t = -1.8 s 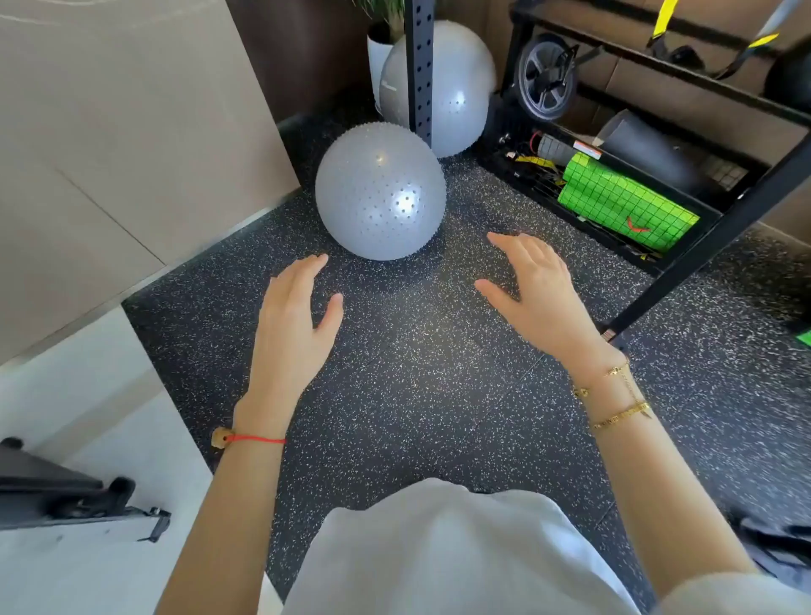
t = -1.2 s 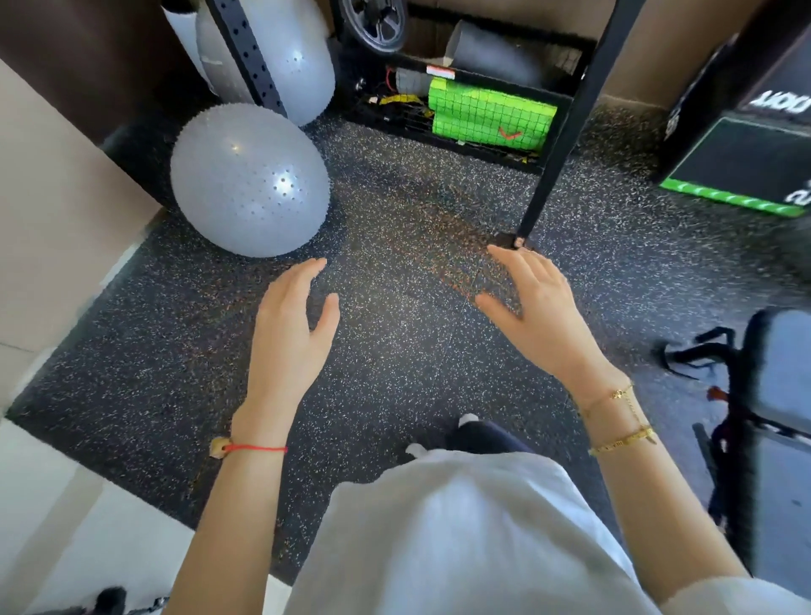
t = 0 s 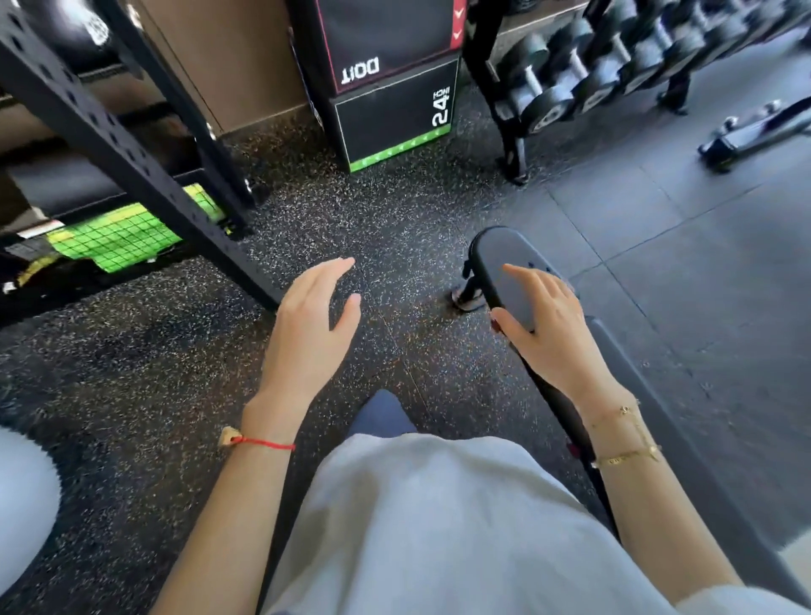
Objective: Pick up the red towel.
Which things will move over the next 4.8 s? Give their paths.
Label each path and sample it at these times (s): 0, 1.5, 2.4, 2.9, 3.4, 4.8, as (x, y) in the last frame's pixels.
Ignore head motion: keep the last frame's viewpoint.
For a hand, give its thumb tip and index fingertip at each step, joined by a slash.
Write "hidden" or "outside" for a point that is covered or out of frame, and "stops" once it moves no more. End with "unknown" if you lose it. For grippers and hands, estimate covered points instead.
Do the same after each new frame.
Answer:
left hand: (352, 294)/(350, 259) outside outside outside outside outside
right hand: (500, 310)/(508, 270) outside outside outside outside outside

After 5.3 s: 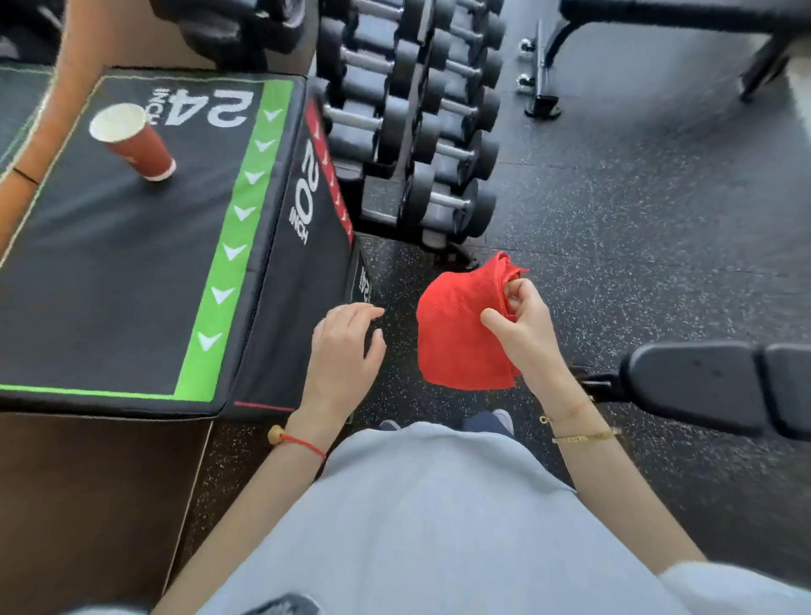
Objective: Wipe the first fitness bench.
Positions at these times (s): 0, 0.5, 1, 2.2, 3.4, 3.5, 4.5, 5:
red towel: (466, 325) (767, 448) outside (767, 396) (716, 383) (726, 384) (731, 392) (740, 401)
left hand: (374, 333)/(380, 314) (648, 393)/(658, 375) outside (694, 390)/(695, 375) (666, 381)/(660, 366) (666, 381)/(660, 365) (658, 379)/(659, 365) (658, 379)/(659, 365)
right hand: (484, 315)/(496, 300) (786, 446)/outside outside (774, 392)/(787, 385) (693, 389)/(696, 365) (706, 389)/(711, 365) (717, 398)/(711, 375) (720, 406)/(720, 384)

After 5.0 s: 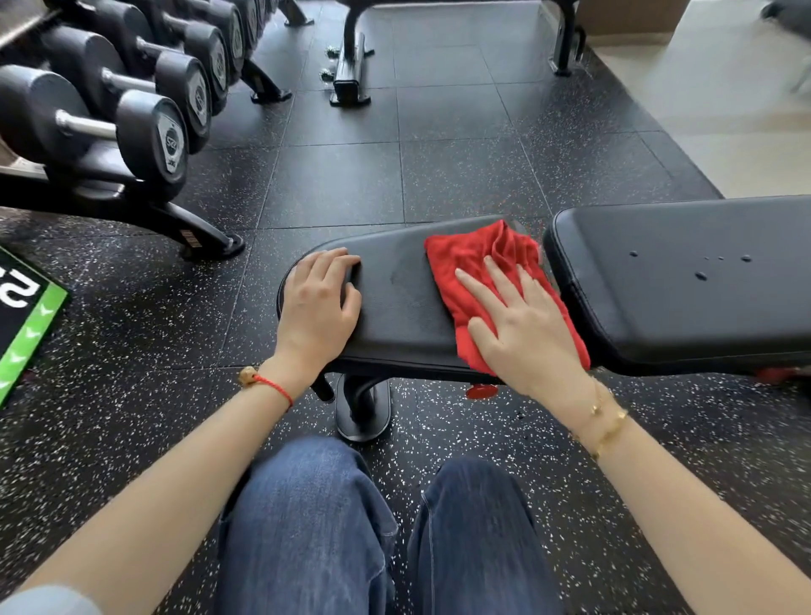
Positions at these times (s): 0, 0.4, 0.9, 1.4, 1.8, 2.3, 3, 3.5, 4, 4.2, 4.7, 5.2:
red towel: (503, 295) (437, 259) (363, 272) (470, 254) (507, 269) (501, 297) (499, 271) (491, 300) (445, 287) (500, 289) (457, 287) (346, 282)
left hand: (346, 287)/(351, 261) (340, 286)/(332, 261) (288, 292)/(288, 257) (349, 278)/(344, 250) (357, 284)/(351, 260) (355, 287)/(352, 260) (354, 285)/(350, 261) (353, 285)/(351, 261) (353, 285)/(350, 259) (352, 285)/(352, 261) (350, 284)/(348, 258) (263, 289)/(263, 259)
right hand: (473, 318)/(463, 270) (397, 277)/(390, 236) (326, 295)/(317, 255) (426, 265)/(427, 226) (487, 279)/(485, 239) (479, 319)/(468, 275) (476, 282)/(472, 241) (463, 320)/(454, 274) (415, 308)/(403, 266) (481, 306)/(473, 265) (434, 308)/(417, 267) (311, 312)/(296, 271)

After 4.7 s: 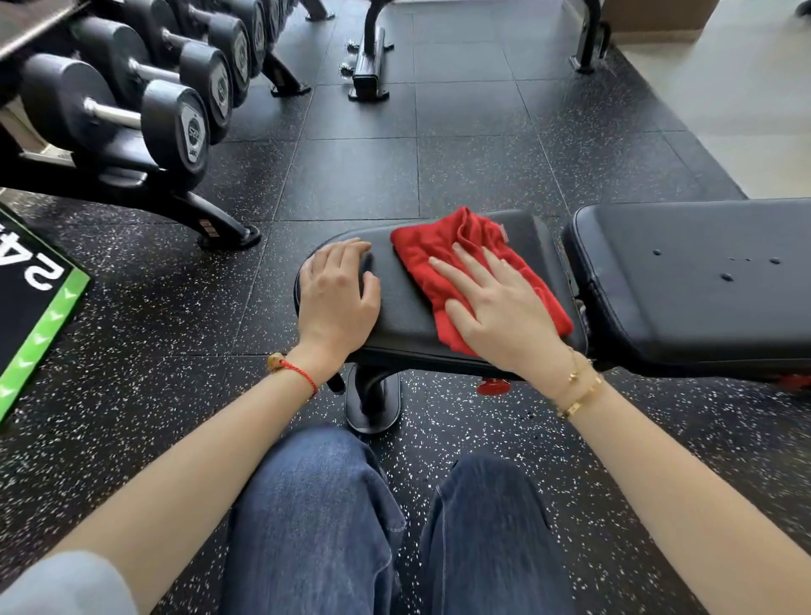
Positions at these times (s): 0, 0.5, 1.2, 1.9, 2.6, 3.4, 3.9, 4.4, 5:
red towel: (474, 280) (363, 272) (477, 284) (510, 277) (638, 265) (658, 278) (662, 276) (669, 260) (701, 277)
left hand: (367, 273)/(365, 249) (282, 276)/(283, 246) (391, 278)/(385, 247) (405, 287)/(404, 259) (558, 284)/(552, 254) (557, 288)/(545, 263) (558, 286)/(552, 259) (556, 287)/(550, 255) (563, 288)/(555, 263)
right hand: (450, 300)/(435, 259) (328, 300)/(314, 259) (444, 306)/(437, 262) (490, 290)/(473, 262) (613, 272)/(606, 239) (639, 285)/(634, 250) (636, 292)/(618, 256) (641, 281)/(621, 242) (676, 300)/(649, 262)

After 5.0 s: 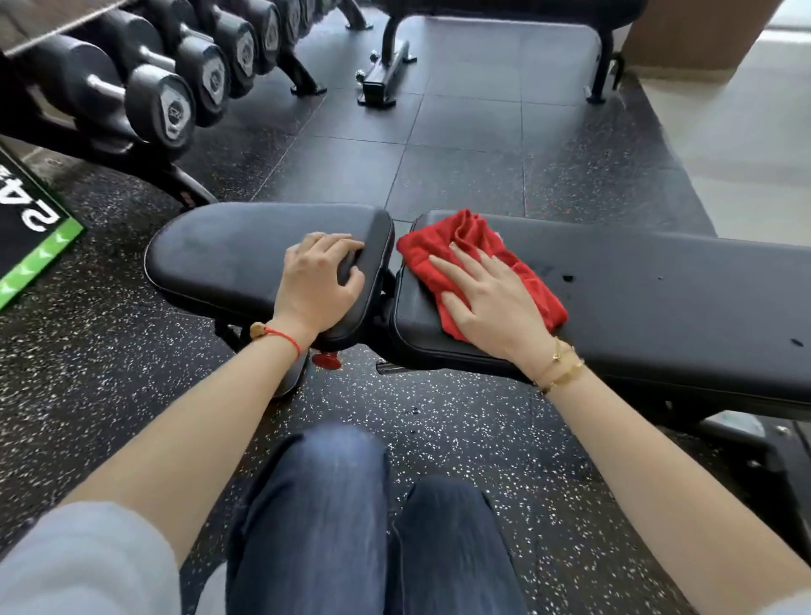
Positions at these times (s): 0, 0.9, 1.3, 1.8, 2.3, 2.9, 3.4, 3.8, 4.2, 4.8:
red towel: (476, 276) (524, 251) (497, 287) (482, 260) (520, 239) (528, 249) (471, 290) (453, 281) (454, 247) (484, 250)
left hand: (356, 268)/(360, 247) (353, 269)/(358, 246) (352, 268)/(358, 246) (353, 269)/(359, 246) (353, 270)/(359, 247) (353, 269)/(358, 247) (353, 269)/(358, 246) (352, 269)/(358, 246) (352, 268)/(357, 246) (359, 285)/(354, 254)
right hand: (447, 293)/(436, 257) (495, 257)/(488, 226) (472, 303)/(460, 269) (449, 278)/(441, 243) (485, 240)/(484, 213) (496, 250)/(494, 221) (442, 301)/(431, 268) (413, 299)/(399, 276) (416, 254)/(408, 234) (452, 254)/(449, 224)

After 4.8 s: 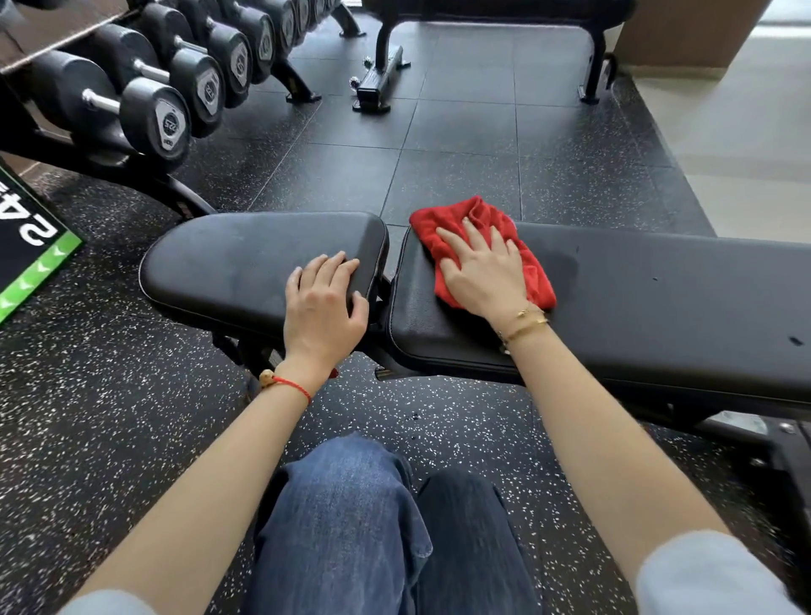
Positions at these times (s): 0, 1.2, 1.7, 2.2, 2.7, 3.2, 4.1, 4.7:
red towel: (479, 255) (596, 272) (666, 307) (625, 319) (593, 300) (636, 302) (604, 277) (623, 270)
left hand: (354, 294)/(349, 263) (356, 293)/(354, 263) (483, 291)/(485, 274) (480, 297)/(486, 278) stops
right hand: (447, 260)/(443, 230) (561, 272)/(560, 242) (631, 302)/(628, 269) (598, 329)/(586, 291) (561, 311)/(554, 274) (595, 298)/(595, 263) (573, 289)/(563, 253) (591, 278)/(579, 244)

